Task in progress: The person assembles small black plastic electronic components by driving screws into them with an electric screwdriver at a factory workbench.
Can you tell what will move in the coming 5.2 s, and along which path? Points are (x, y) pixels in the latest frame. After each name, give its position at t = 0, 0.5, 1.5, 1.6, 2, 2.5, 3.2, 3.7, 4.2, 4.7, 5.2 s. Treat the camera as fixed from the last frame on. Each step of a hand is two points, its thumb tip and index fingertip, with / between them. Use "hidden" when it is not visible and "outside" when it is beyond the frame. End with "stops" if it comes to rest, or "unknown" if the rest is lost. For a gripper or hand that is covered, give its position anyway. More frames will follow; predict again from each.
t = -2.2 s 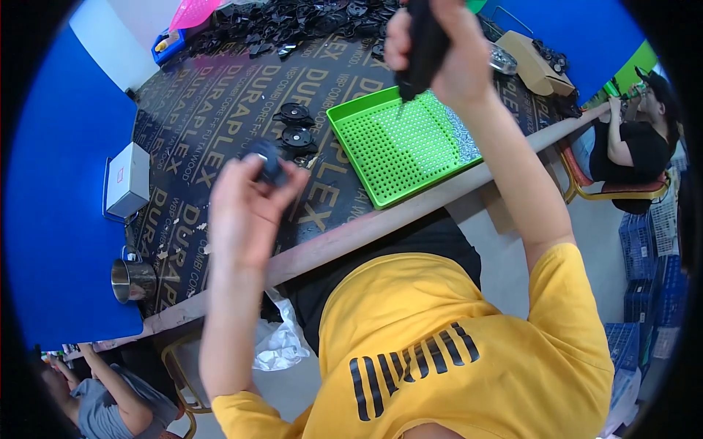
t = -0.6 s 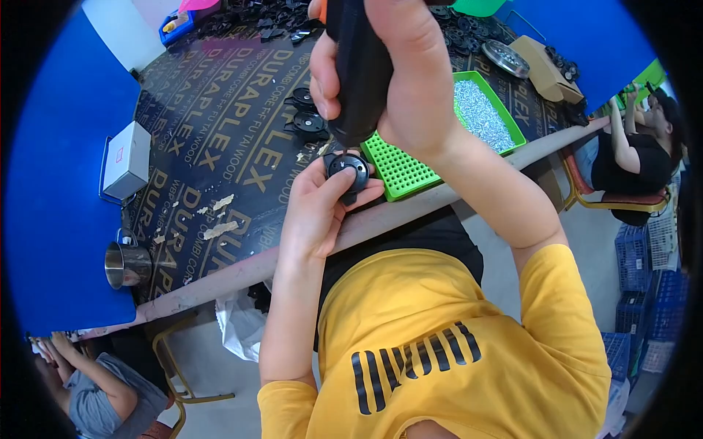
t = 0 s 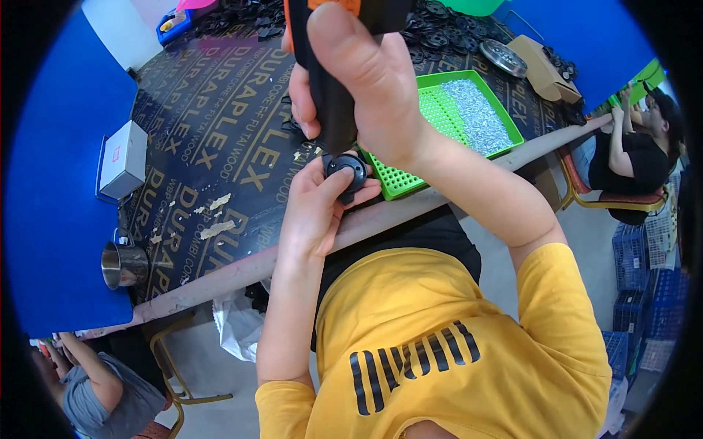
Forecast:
black and orange electric screwdriver: (332, 55) (346, 33) (403, 44) (403, 44) (402, 44) (393, 58) (372, 68) (374, 67) (403, 41) stops
round black plastic component: (345, 175) (342, 174) (340, 169) (339, 169) (339, 167) (341, 169) (342, 170) (340, 172) (334, 163) stops
right hand: (307, 33)/(274, 48) (320, 25)/(289, 48) outside/(391, 4) outside/(392, 4) outside/(391, 4) outside outside/(338, 25) (364, 19)/(334, 55) outside outside/(384, 11) outside/(389, 9)

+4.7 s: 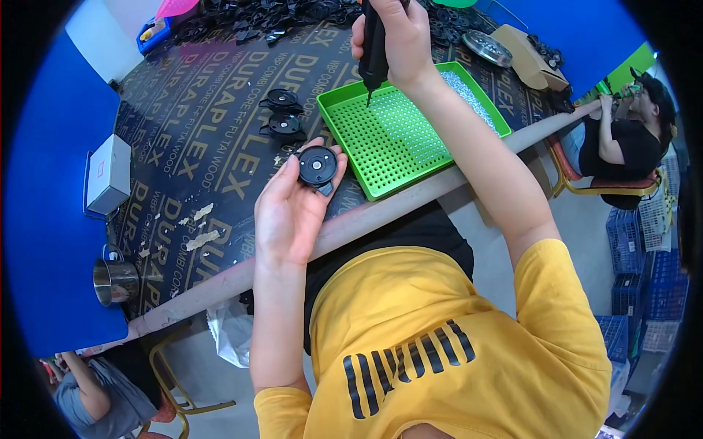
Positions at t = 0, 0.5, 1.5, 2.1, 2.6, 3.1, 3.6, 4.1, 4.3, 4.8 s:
black and orange electric screwdriver: (376, 42) (377, 39) (299, 77) (305, 73) (332, 56) (556, 115) (534, 116) (537, 118) (533, 115) (531, 113)
left hand: (289, 155)/(318, 144) (286, 156)/(315, 143) (287, 155)/(315, 142) (289, 155)/(315, 139) (290, 157)/(314, 143) (250, 309)/(247, 302) (315, 232)/(310, 220) (328, 228)/(325, 215) (334, 229)/(333, 215) (353, 231)/(353, 216)
right hand: outside/(358, 5) outside/(363, 3) outside/(268, 44) (286, 66)/(258, 87) (339, 18)/(278, 59) (548, 153)/(494, 85) (491, 127)/(486, 98) (499, 126)/(494, 99) (489, 126)/(487, 98) (487, 124)/(485, 95)

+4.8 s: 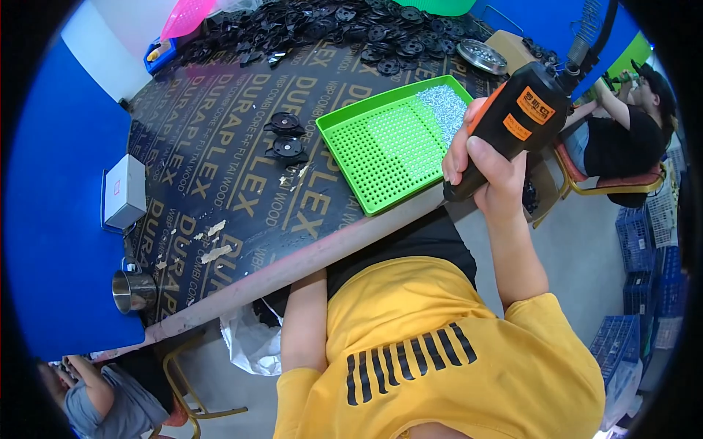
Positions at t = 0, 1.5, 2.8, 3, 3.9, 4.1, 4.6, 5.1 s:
black and orange electric screwdriver: (513, 126) (382, 40) (347, 65) (329, 72) (304, 80) (360, 57) (387, 49) (384, 50)
round black plastic component: (288, 148) (319, 173) (335, 187) (335, 188) (334, 191) (323, 185) stops
left hand: (358, 242)/(358, 228) (315, 173)/(316, 169) (337, 182)/(341, 180) (338, 182)/(341, 178) (337, 184)/(338, 182) (325, 179)/(328, 177) (297, 171)/(327, 171) (299, 172)/(327, 171)
right hand: (469, 141)/(469, 112) (348, 44)/(358, 32) (294, 76)/(296, 51) (277, 98)/(279, 75) (263, 133)/(272, 117) (322, 40)/(333, 16) (357, 44)/(367, 42) (354, 48)/(365, 47)

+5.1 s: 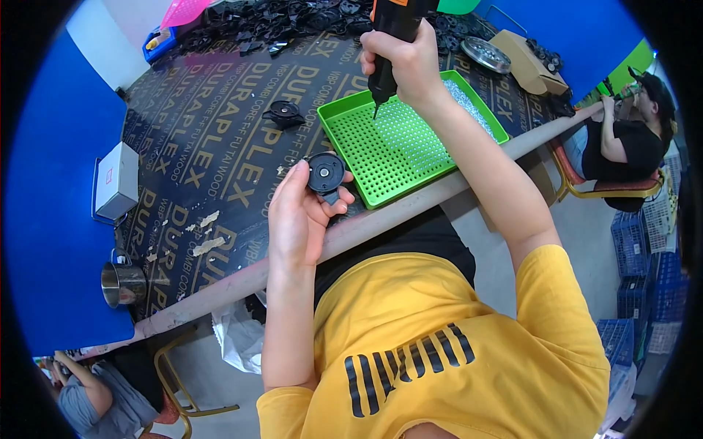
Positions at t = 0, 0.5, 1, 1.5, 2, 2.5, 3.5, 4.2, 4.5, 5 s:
black and orange electric screwdriver: (393, 38) (395, 40) (391, 39) (397, 41) (403, 42) (359, 56) (341, 60) (400, 46) (400, 45) (406, 46)
right hand: (363, 35)/(373, 35) (360, 16)/(374, 12) (360, 30)/(372, 31) unknown

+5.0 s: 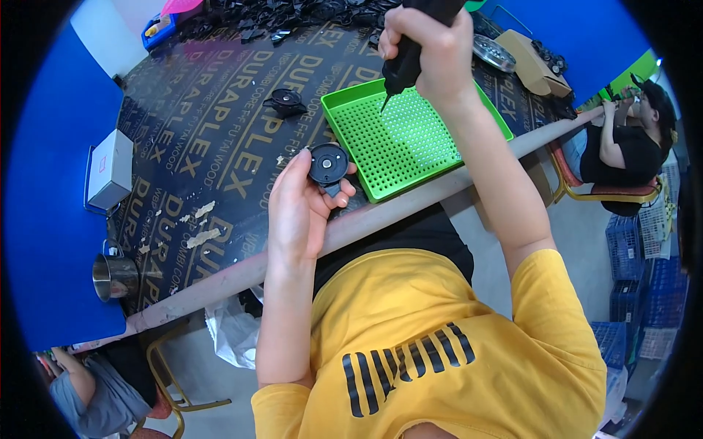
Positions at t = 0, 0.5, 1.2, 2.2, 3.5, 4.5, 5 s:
black and orange electric screwdriver: (416, 38) (366, 58) (338, 72) (556, 105) (412, 37) (389, 31) (328, 42)
round black plastic component: (286, 102) (286, 102) (286, 102) (286, 102) (285, 130) (327, 173) (328, 173)
left hand: (300, 150)/(332, 152) (304, 148)/(334, 150) (302, 151)/(331, 149) (248, 314)/(235, 308) (287, 132)/(281, 129) (329, 169)/(336, 166) (333, 170)/(340, 167)
right hand: (394, 10)/outside (312, 71)/(301, 54) (286, 120)/(295, 103) (525, 106)/(518, 71) (379, 36)/(384, 39) (341, 13)/outside (272, 68)/(287, 70)

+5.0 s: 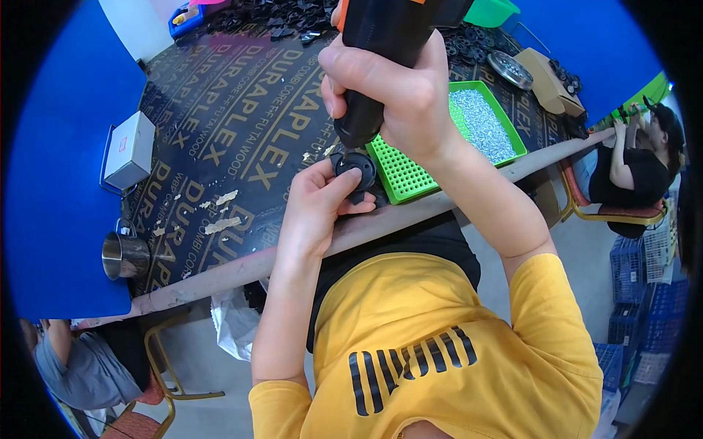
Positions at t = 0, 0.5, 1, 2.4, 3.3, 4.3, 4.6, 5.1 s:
black and orange electric screwdriver: (379, 49) (368, 49) (410, 42) (464, 41) (423, 43) (474, 50) (469, 53) (467, 52)
round black plastic component: (355, 172) (356, 175) (353, 171) (349, 164) (350, 171) (348, 158) stops
left hand: (359, 170)/(364, 168) (358, 173)/(363, 171) (351, 169)/(355, 166) (329, 155)/(352, 157) (333, 158)/(356, 158) (316, 152)/(338, 153) stops
right hand: (327, 65)/(337, 69) (310, 98)/(325, 97) (358, 48)/(369, 21) (435, 16)/outside (361, 79)/(363, 44) (437, 49)/(444, 41) (431, 55)/(436, 52) (429, 54)/(434, 58)

